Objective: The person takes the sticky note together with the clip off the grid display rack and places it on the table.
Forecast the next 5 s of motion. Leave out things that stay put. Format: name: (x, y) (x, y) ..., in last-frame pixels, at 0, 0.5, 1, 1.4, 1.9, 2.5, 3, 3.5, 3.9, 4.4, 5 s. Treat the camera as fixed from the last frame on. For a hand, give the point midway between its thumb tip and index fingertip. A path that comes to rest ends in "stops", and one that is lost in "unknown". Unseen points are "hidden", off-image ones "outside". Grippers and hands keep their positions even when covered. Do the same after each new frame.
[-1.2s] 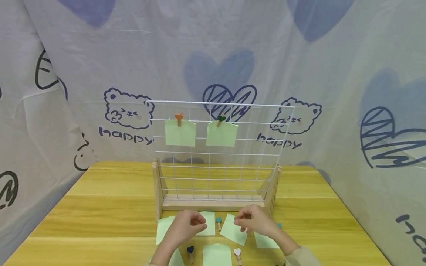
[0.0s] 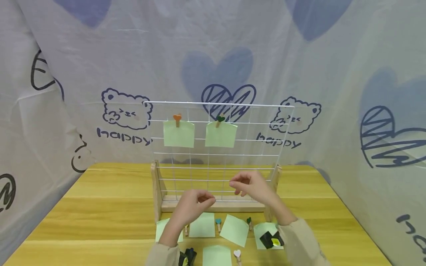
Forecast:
left hand: (214, 196) (214, 181) (214, 167) (215, 158) (213, 146) (212, 139) (215, 140) (211, 138) stops
right hand: (227, 181) (228, 157) (226, 138) (223, 128) (222, 122) stops

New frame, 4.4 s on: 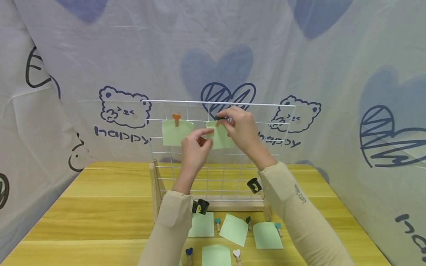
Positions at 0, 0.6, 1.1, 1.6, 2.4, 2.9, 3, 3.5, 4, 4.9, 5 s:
light green sticky note: (221, 135) (221, 135) (221, 136) (222, 137) (220, 143) (220, 149) (221, 150) (224, 157) (226, 165) (227, 184) (227, 185)
green heart clip: (219, 120) (220, 121) (222, 118) (227, 117) (236, 121) (240, 129) (241, 131) (245, 139) (248, 149) (254, 166) (254, 168)
left hand: (211, 135) (211, 135) (210, 136) (210, 137) (210, 144) (210, 149) (210, 151) (213, 158) (214, 164) (215, 178) (215, 179)
right hand: (217, 119) (219, 119) (223, 116) (228, 115) (236, 121) (239, 129) (240, 130) (244, 138) (246, 148) (252, 164) (252, 165)

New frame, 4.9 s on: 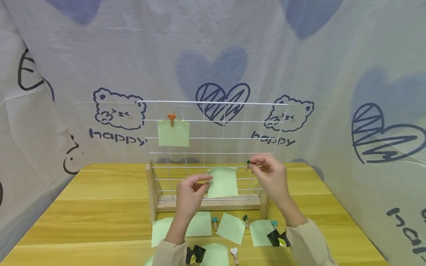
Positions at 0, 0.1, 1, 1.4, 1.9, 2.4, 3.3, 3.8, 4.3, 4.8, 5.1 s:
light green sticky note: (222, 183) (223, 184) (226, 198) (227, 203) (230, 209) (230, 218) (236, 236) (241, 244) (245, 251) (248, 255) (253, 257)
green heart clip: (248, 165) (249, 166) (253, 177) (252, 186) (256, 198) (260, 208) (264, 236) (266, 249) (270, 254) (271, 258) (271, 258)
left hand: (211, 178) (210, 178) (214, 189) (215, 193) (217, 199) (218, 207) (225, 223) (230, 230) (235, 237) (237, 242) (238, 246)
right hand: (247, 162) (247, 164) (250, 174) (249, 183) (252, 194) (256, 204) (259, 229) (262, 240) (266, 244) stops

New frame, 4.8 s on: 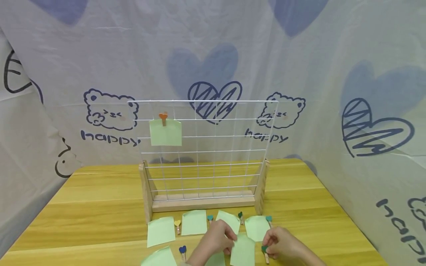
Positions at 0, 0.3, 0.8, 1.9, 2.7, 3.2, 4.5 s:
left hand: (232, 238) (233, 243) (234, 243) (222, 221) (212, 211) (206, 203) (201, 176)
right hand: (261, 243) (261, 242) (262, 243) (248, 224) (235, 218) (227, 210) (209, 178)

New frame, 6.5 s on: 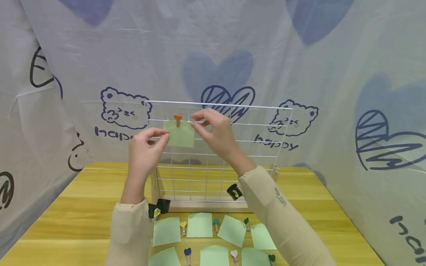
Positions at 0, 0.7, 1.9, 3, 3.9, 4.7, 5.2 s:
left hand: (169, 134) (164, 127) (170, 128) (169, 132) stops
right hand: (192, 122) (181, 110) (175, 117) (179, 119) (179, 118) (179, 118) (175, 117)

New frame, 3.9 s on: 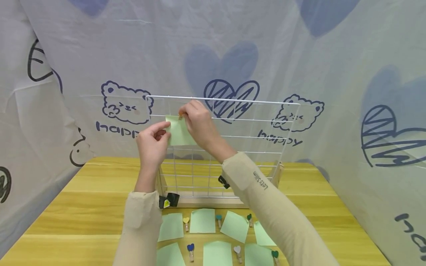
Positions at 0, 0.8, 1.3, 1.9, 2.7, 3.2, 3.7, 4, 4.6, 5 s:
light green sticky note: (180, 132) (180, 132) (181, 132) (180, 132) (186, 139) (195, 147) (202, 160) (209, 168) (216, 176) (223, 183)
orange heart clip: (181, 115) (181, 116) (180, 116) (180, 112) (202, 121) (216, 131) (226, 142) (233, 152) (244, 164) (254, 174)
left hand: (170, 129) (170, 129) (170, 129) (168, 130) (174, 137) (183, 146) (189, 156) (196, 164) (204, 171) (210, 177)
right hand: (182, 114) (182, 114) (178, 113) (178, 108) (202, 117) (216, 128) (226, 139) (232, 149) (243, 162) (253, 172)

